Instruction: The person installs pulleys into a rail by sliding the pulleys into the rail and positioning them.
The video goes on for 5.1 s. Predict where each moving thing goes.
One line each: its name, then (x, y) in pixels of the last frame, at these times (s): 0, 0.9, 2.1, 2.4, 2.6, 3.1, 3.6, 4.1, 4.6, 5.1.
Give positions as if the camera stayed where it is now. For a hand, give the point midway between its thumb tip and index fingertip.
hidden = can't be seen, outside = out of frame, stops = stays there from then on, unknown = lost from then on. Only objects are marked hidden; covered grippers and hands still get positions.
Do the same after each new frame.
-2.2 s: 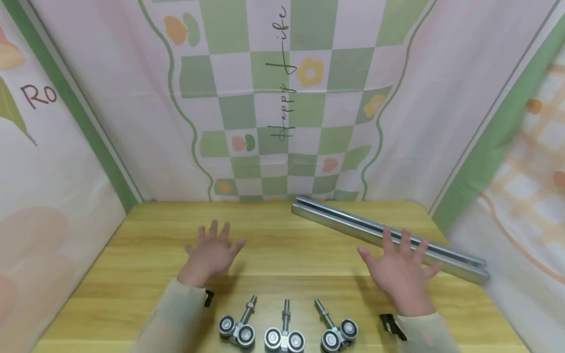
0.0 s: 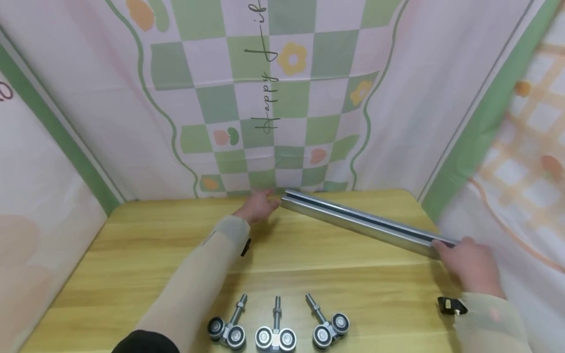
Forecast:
long silver metal rail: (367, 224) (368, 225) (358, 224) (352, 222) (347, 222) (333, 217) (321, 213) (306, 212) (296, 212) (289, 212)
left hand: (289, 195) (300, 207) (291, 202) (287, 201) (283, 201) (272, 200) (262, 198) (248, 200) (238, 202) (231, 205)
right hand: (461, 246) (457, 247) (442, 236) (433, 237) (429, 236) (412, 228) (401, 221) (386, 216) (375, 213) (367, 213)

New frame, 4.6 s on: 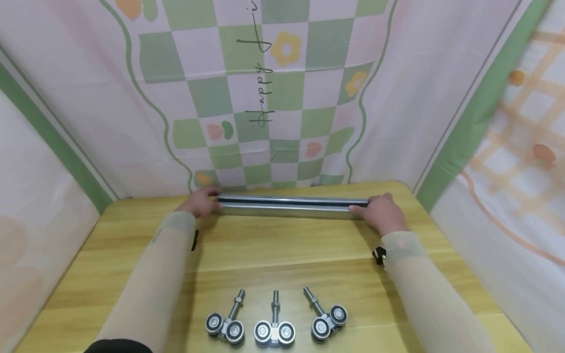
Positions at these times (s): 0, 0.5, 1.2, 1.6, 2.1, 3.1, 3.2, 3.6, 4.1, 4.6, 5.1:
long silver metal rail: (292, 206) (285, 207) (279, 208) (279, 209) (276, 213) (273, 219) (272, 220) (271, 221) (272, 222) (272, 225) (272, 229)
left hand: (233, 198) (227, 200) (219, 204) (218, 207) (215, 211) (208, 218) (208, 218) (205, 221) (205, 223) (204, 226) (202, 228)
right hand: (371, 205) (363, 205) (358, 201) (357, 201) (356, 204) (354, 210) (354, 211) (353, 215) stops

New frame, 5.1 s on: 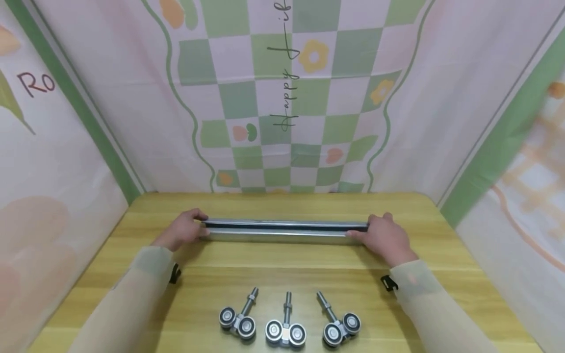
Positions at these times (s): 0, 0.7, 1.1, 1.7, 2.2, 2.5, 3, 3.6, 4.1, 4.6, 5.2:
right hand: (371, 227) (371, 231) (371, 230) (373, 230) (378, 225) (372, 228) (365, 240) (355, 255) (345, 270) (337, 285) (333, 293)

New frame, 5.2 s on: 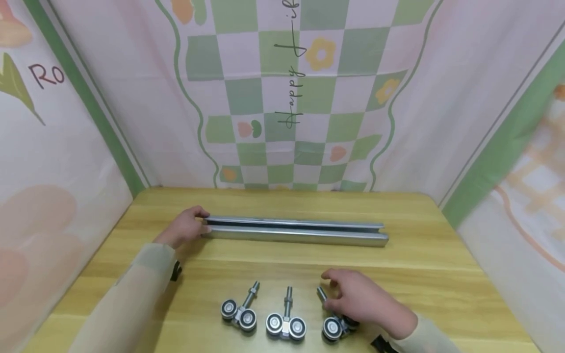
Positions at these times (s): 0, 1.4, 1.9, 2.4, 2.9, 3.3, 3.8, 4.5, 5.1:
four-wheel metal pulley with bolt: (337, 320) (337, 318) (337, 318) (338, 318) (340, 319) (340, 318) (342, 313) (349, 305) (350, 298)
right hand: (333, 290) (330, 300) (331, 298) (332, 297) (334, 296) (336, 294) (341, 285) (351, 277) (359, 275)

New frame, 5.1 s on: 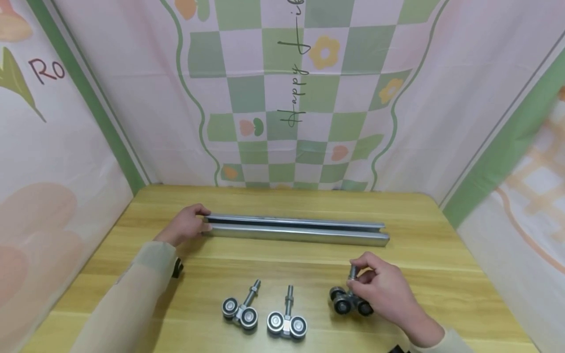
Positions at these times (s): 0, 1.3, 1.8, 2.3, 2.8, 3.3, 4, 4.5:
four-wheel metal pulley with bolt: (351, 297) (349, 294) (347, 295) (348, 294) (348, 295) (349, 294) (355, 291) (366, 283)
right hand: (360, 275) (362, 285) (358, 285) (361, 287) (361, 287) (361, 283) (368, 278) (382, 268)

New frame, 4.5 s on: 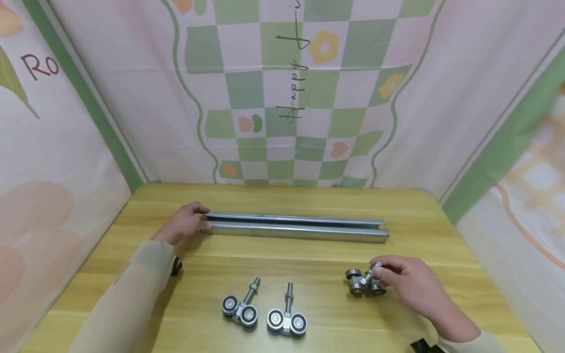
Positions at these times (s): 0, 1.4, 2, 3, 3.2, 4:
four-wheel metal pulley with bolt: (366, 279) (397, 261) (415, 252) (412, 238) (412, 236) (405, 234)
right hand: (382, 265) (418, 244) (438, 236) (433, 221) (431, 218) (424, 218)

